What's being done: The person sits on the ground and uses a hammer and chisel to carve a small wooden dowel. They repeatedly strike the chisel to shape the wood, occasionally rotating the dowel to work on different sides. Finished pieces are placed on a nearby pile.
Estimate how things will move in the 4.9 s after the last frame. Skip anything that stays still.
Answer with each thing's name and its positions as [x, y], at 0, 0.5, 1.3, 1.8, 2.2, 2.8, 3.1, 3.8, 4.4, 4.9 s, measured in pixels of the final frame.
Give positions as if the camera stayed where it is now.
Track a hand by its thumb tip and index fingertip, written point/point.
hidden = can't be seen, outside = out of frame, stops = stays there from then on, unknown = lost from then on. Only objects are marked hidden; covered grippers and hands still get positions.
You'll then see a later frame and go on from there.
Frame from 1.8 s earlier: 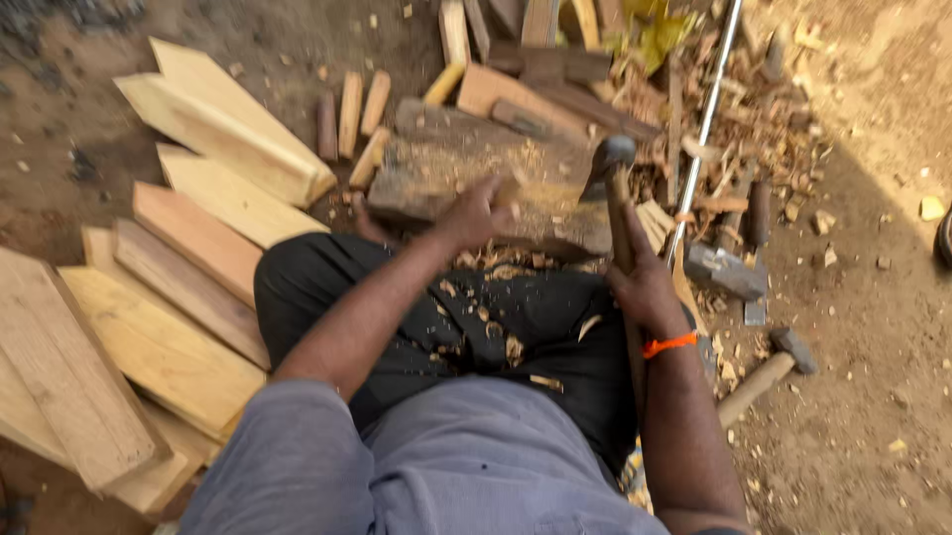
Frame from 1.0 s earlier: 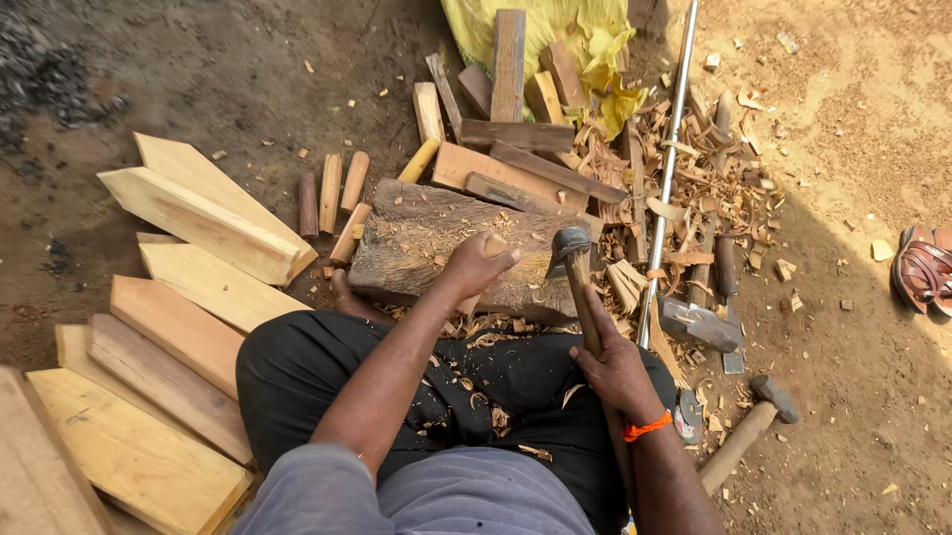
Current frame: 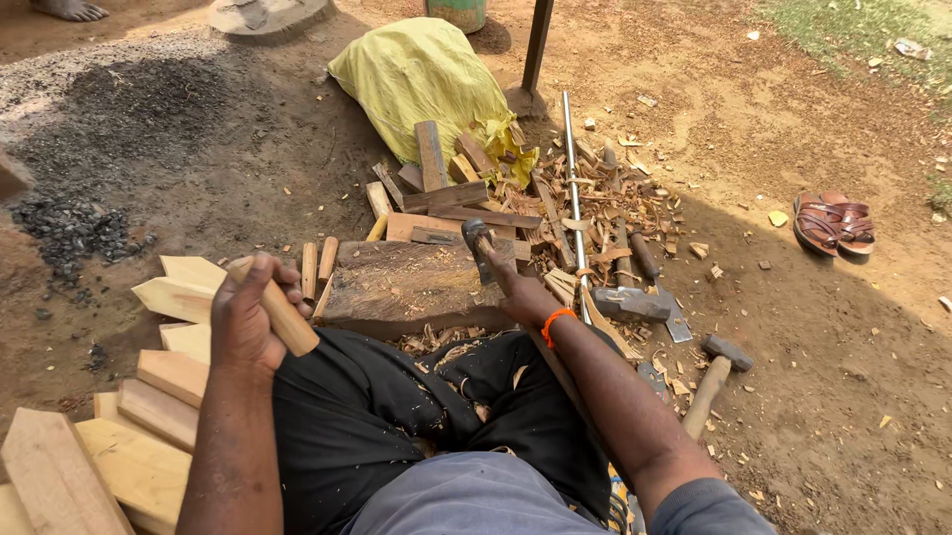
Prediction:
wooden-handled adze hammer: [501, 273] [509, 275] [521, 290] [518, 292] [522, 271] [519, 239] [493, 285] [525, 260] [491, 285] [522, 254]
light wooden dowel: [275, 306] [388, 307] [415, 302] [474, 266] [479, 291] [485, 290] stops
left hand: [262, 258]/[272, 267] [403, 266]/[402, 277] [420, 266]/[420, 277] [479, 239]/[471, 234] [475, 260]/[474, 266] [481, 262]/[480, 269] [477, 259]/[476, 266] [481, 265]/[481, 271] [478, 264]/[478, 270] [481, 257]/[480, 265]
right hand: [504, 304]/[494, 248] [508, 312]/[512, 259] [520, 327]/[521, 275] [517, 326]/[517, 273] [525, 317]/[524, 259] [511, 290]/[524, 231] [501, 316]/[492, 263] [518, 309]/[532, 250] [498, 321]/[490, 268] [522, 303]/[530, 247]

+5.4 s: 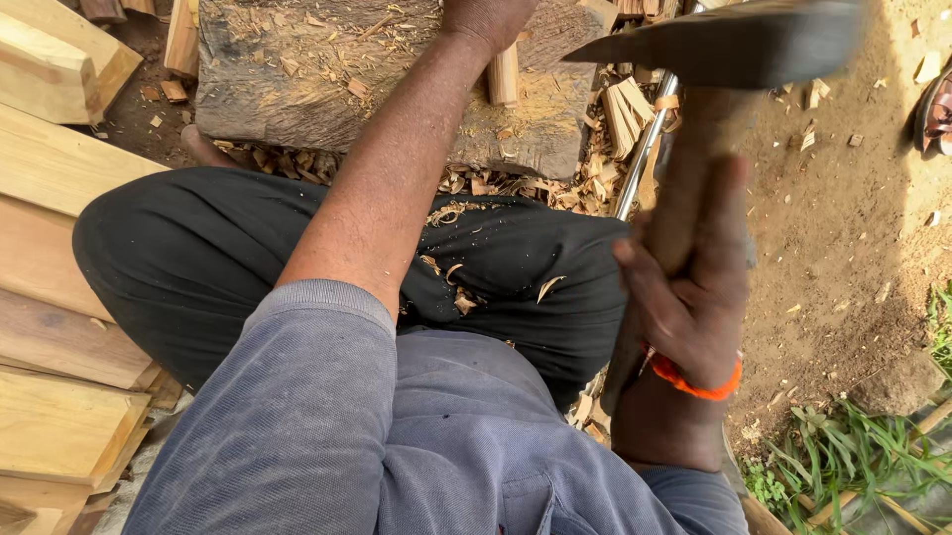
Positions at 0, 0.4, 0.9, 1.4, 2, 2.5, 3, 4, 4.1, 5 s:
wooden-handled adze hammer: [693, 163] [608, 158] [703, 181] [669, 174] [555, 157] [567, 159] [719, 192] [671, 178] [569, 159] [592, 176]
light wooden dowel: [503, 62] [491, 64] [488, 62] [495, 68] [495, 71] [478, 63] [491, 59] stops
right hand: [616, 250]/[722, 162] [578, 221]/[625, 135] [623, 264]/[743, 183] [595, 248]/[706, 152] [540, 230]/[577, 137] [551, 223]/[582, 136] [636, 273]/[765, 198] [597, 255]/[699, 172] [560, 230]/[605, 136] [568, 237]/[610, 152]

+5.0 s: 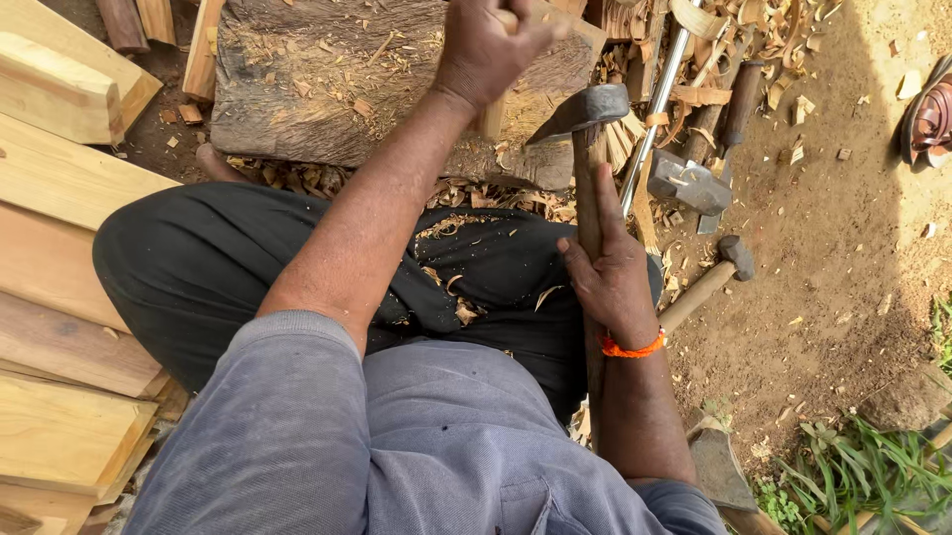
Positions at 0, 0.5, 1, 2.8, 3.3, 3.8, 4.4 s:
wooden-handled adze hammer: [589, 190] [628, 186] [650, 185] [676, 181] [676, 189] [617, 183] [533, 180]
light wooden dowel: [495, 86] [504, 75] [498, 77] hidden hidden [513, 117] outside
left hand: [559, 19]/[526, 20] outside/[526, 1] [536, 10]/[524, 14] unknown
right hand: [566, 249]/[606, 167] [587, 262]/[649, 176] [587, 264]/[678, 171] [599, 268]/[695, 181] [597, 264]/[695, 173] [586, 219]/[647, 125] [509, 215]/[536, 133]

